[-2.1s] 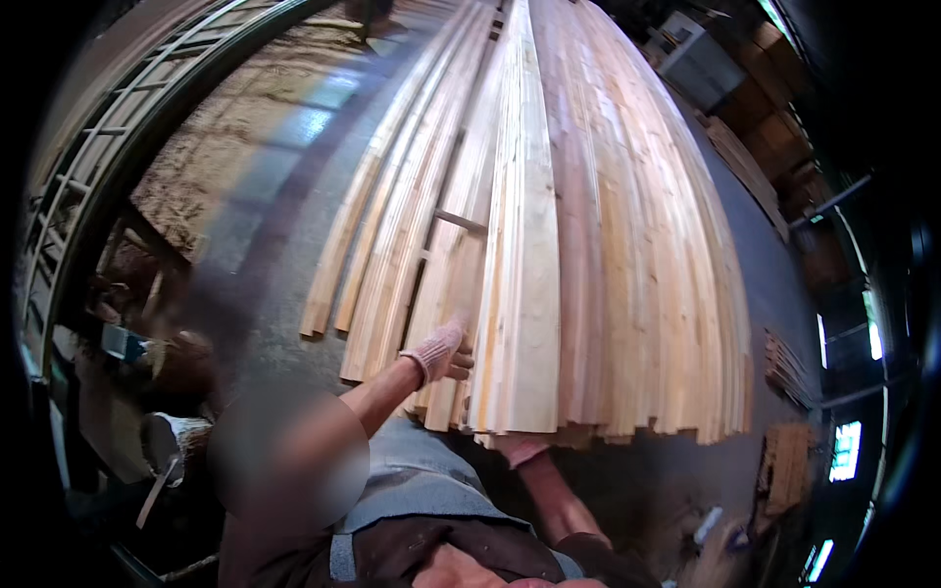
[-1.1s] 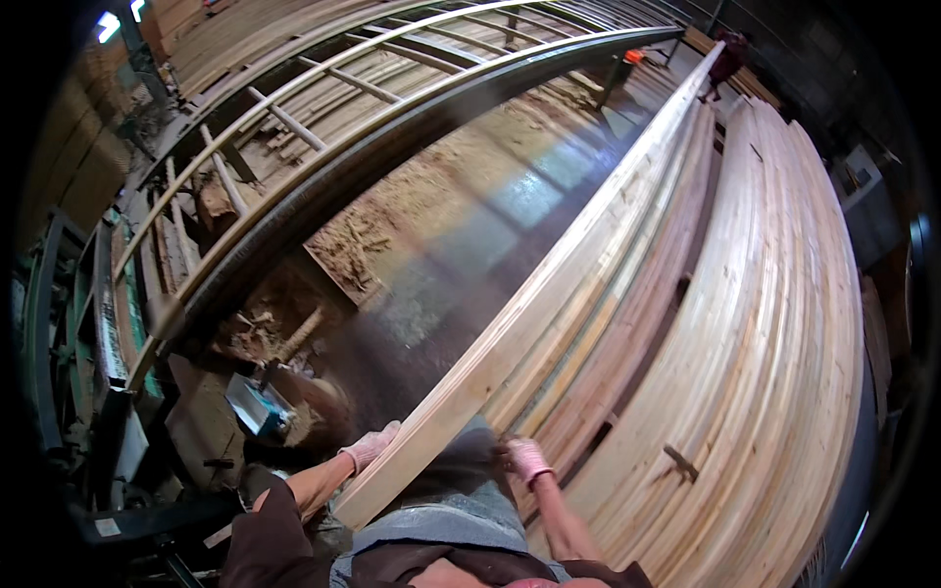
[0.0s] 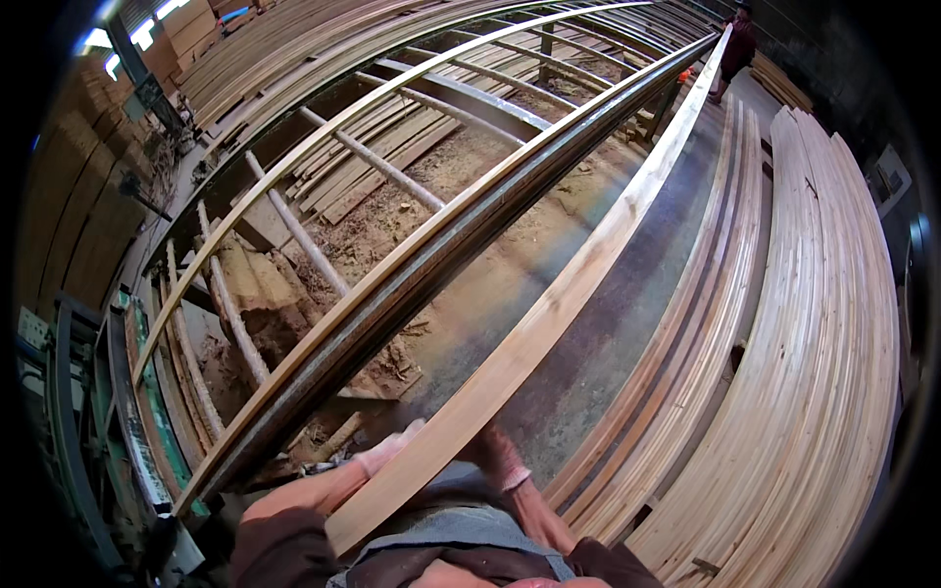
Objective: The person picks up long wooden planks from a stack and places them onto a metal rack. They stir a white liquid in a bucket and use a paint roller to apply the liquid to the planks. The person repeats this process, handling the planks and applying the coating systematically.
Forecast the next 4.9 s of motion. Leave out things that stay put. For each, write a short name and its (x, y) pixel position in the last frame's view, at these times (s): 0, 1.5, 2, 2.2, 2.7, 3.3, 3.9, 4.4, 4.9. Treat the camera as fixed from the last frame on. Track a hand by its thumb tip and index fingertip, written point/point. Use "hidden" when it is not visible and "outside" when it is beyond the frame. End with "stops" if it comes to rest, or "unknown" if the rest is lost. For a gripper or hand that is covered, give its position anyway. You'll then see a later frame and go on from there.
thick bundle of long wooden planks: (573, 291) (344, 189) (304, 193) (290, 288) (287, 289) (270, 290) (318, 311) (304, 157) (313, 152)
left hand: (434, 427)/(436, 449) (249, 396)/(247, 395) (250, 367)/(256, 377) (239, 365)/(239, 373) (188, 305)/(159, 288) (289, 338)/(250, 333) (254, 349)/(215, 346) (255, 356)/(222, 346) (242, 330)/(239, 331)
right hand: (477, 431)/(465, 423) (294, 382)/(300, 378) (289, 273)/(289, 246) (292, 283)/(292, 251) (297, 238)/(297, 227) (300, 245)/(310, 240) (298, 266)/(310, 259) (280, 290)/(304, 287) (281, 293)/(306, 288)

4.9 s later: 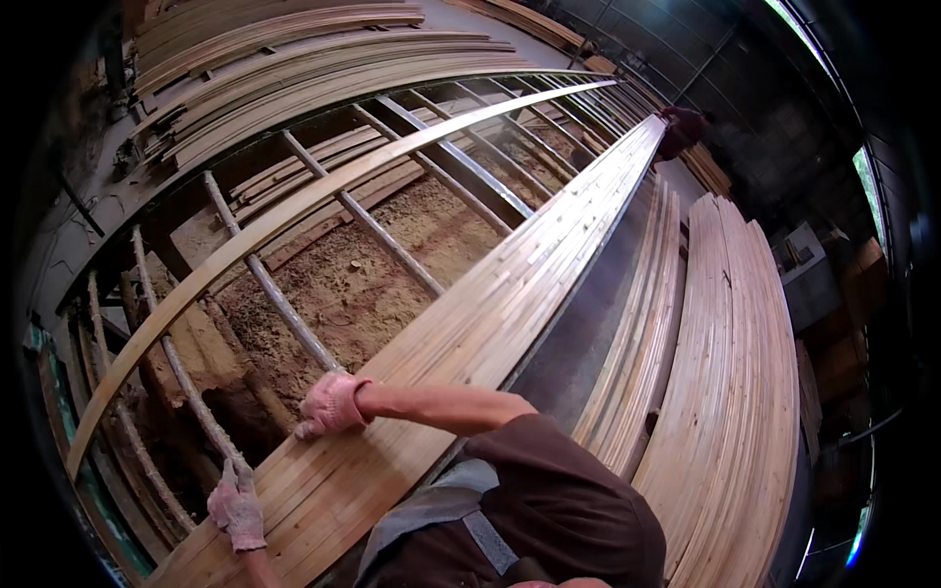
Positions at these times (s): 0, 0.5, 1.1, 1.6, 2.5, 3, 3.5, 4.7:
thick bundle of long wooden planks: (470, 323) (462, 318) (462, 318) (339, 388) (360, 501) (338, 485) (344, 496) hidden
single narrow wooden plank: (448, 298) (441, 280) (429, 297) (354, 354) hidden hidden hidden hidden
left hand: (241, 470)/(228, 464) (222, 460)/(188, 439) (245, 482)/(232, 478) (253, 490)/(241, 499) (389, 508)/(313, 501) (385, 494)/(314, 495) (373, 506)/(312, 506) outside
right hand: (303, 432)/(326, 418) (293, 422)/(306, 391) (295, 425)/(308, 404) (293, 429)/(305, 421) (302, 419)/(315, 404) (316, 422)/(318, 411) (317, 429)/(314, 423) outside

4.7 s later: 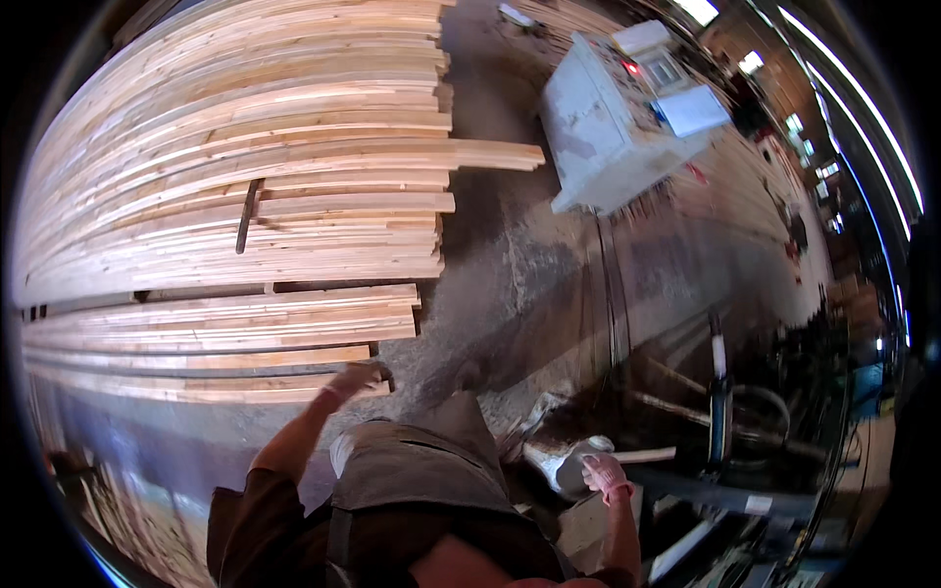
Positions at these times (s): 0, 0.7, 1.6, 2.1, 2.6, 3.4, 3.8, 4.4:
thin bundle of long wooden planks: (250, 159) (250, 159) (213, 193) (149, 361) (170, 499) outside outside outside
left hand: (376, 374)/(385, 375) (371, 389)/(385, 397) (443, 170)/(457, 171) (321, 367)/(337, 355) (358, 523)/(366, 510) outside outside outside
right hand: (591, 469)/(590, 460) (574, 170)/(565, 183) (480, 160)/(478, 168) (371, 362)/(364, 328) (328, 464)/(333, 461) outside outside outside

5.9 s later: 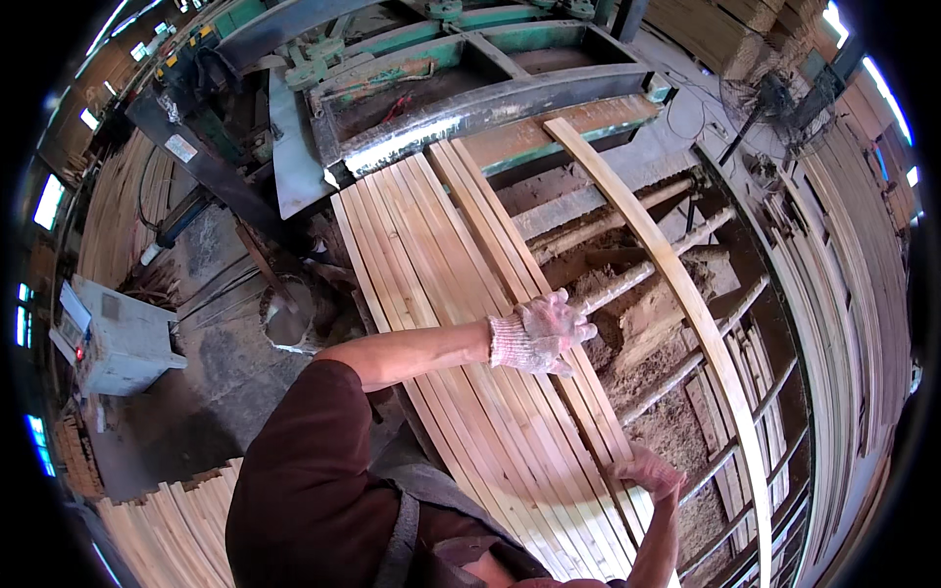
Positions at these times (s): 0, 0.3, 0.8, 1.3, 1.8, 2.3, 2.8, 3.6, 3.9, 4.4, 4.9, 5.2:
thick bundle of long wooden planks: (529, 463) (529, 463) (529, 463) (544, 521) (545, 486) (545, 464) stops
thin bundle of long wooden planks: (603, 434) (595, 442) (616, 432) (637, 458) (658, 416) (676, 354) (676, 354) hidden hidden hidden hidden hidden
flat wooden stirring stick: (265, 265) (265, 265) (265, 265) (265, 265) (265, 265) (265, 265) (265, 265) (244, 354) (277, 389) (266, 378) (281, 388) (296, 367)
left hand: (566, 372)/(589, 324) (558, 371)/(583, 317) (464, 380)/(470, 321) (462, 488)/(466, 430) (486, 494)/(497, 435) (322, 461)/(325, 446) (245, 302)/(244, 302) (221, 343)/(228, 320) (233, 372)/(242, 346) (271, 298)/(271, 289) (288, 295)/(287, 287) (282, 303)/(281, 297)
right hand: (611, 468)/(606, 455) (608, 478)/(603, 450) (614, 481)/(608, 460) (624, 466)/(624, 446) (636, 454)/(646, 445) (385, 460)/(395, 454) (406, 484)/(409, 494) (270, 327)/(264, 329) (274, 378)/(271, 383) (260, 410)/(270, 415) (276, 440)/(288, 442) (288, 399)/(304, 400)

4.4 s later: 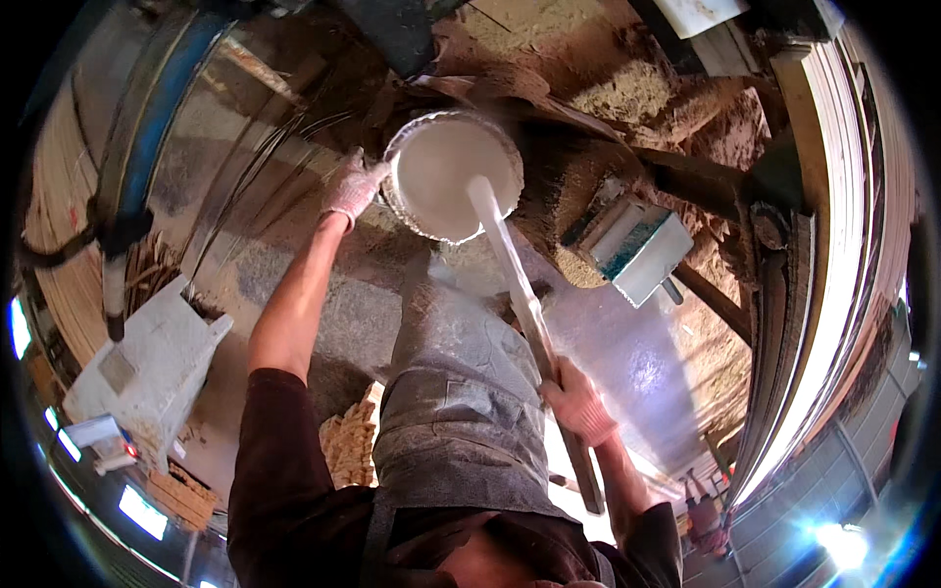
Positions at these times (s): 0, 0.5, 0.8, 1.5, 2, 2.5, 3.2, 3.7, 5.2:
round glue bucket: (451, 176) (456, 179) (466, 189) (497, 269) (602, 389) (716, 397) (741, 444) (739, 397) (749, 374)
flat wooden stirring stick: (532, 326) (534, 316) (515, 264) (557, 340) (641, 381) (624, 325) (591, 346) (552, 320) (605, 417)
left hand: (393, 165)/(367, 150) (413, 146)/(391, 134) (409, 164)/(393, 155) (404, 260)/(376, 246) (461, 388)/(429, 379) (617, 355)/(568, 324) (668, 402)/(637, 389) (692, 393)/(682, 370) (689, 365)/(666, 336)
right hand: (542, 376)/(547, 370) (551, 390)/(559, 379) (530, 321)/(547, 309) (578, 376)/(590, 367) (662, 422)/(670, 409) (650, 377)/(651, 371) (637, 414)/(637, 399) (608, 392)/(613, 374) (623, 382)/(627, 378)

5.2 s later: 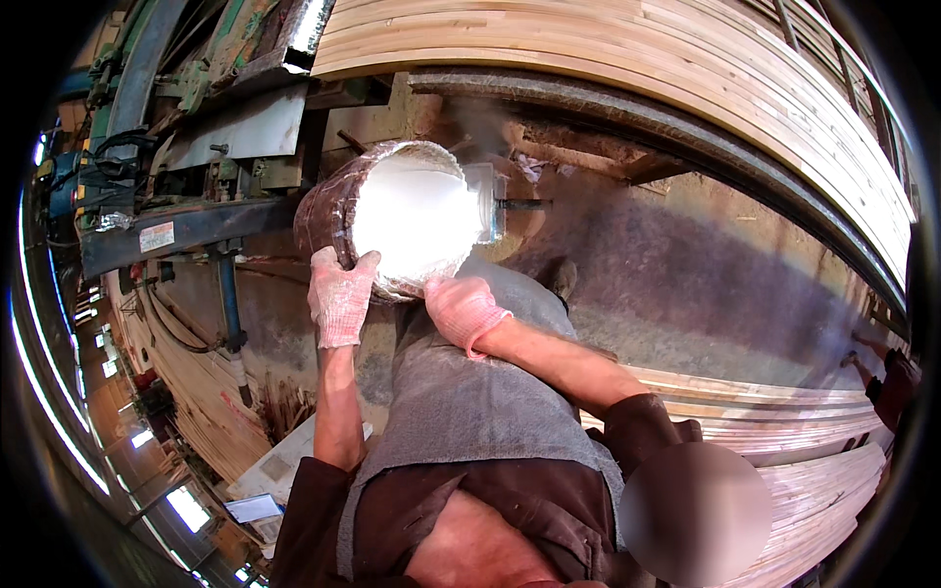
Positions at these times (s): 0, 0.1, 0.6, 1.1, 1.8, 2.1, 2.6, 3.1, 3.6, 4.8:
round glue bucket: (394, 222) (396, 222) (387, 226) (388, 230) (386, 229) (387, 233) (394, 254) (405, 288) (388, 296) (397, 248)
flat wooden stirring stick: (588, 350) (590, 347) (493, 274) (543, 291) (577, 294) (554, 306) (540, 295) (529, 269) (477, 269) (345, 236)
left hand: (377, 257)/(342, 257) (365, 257)/(335, 260) (343, 262)/(334, 264) (344, 264)/(336, 267) (348, 268)/(343, 275) (354, 282)/(348, 289) (368, 310)/(358, 315) (386, 340)/(372, 347) (367, 340)/(370, 350) (364, 270)/(365, 267)
right hand: (447, 299)/(450, 294) (449, 301)/(453, 296) (536, 320)/(549, 307) (591, 334)/(600, 327) (614, 358)/(628, 346) (575, 356)/(582, 353) (538, 323)/(541, 326) (546, 317)/(550, 314) (502, 326)/(504, 320) (464, 227)/(478, 224)

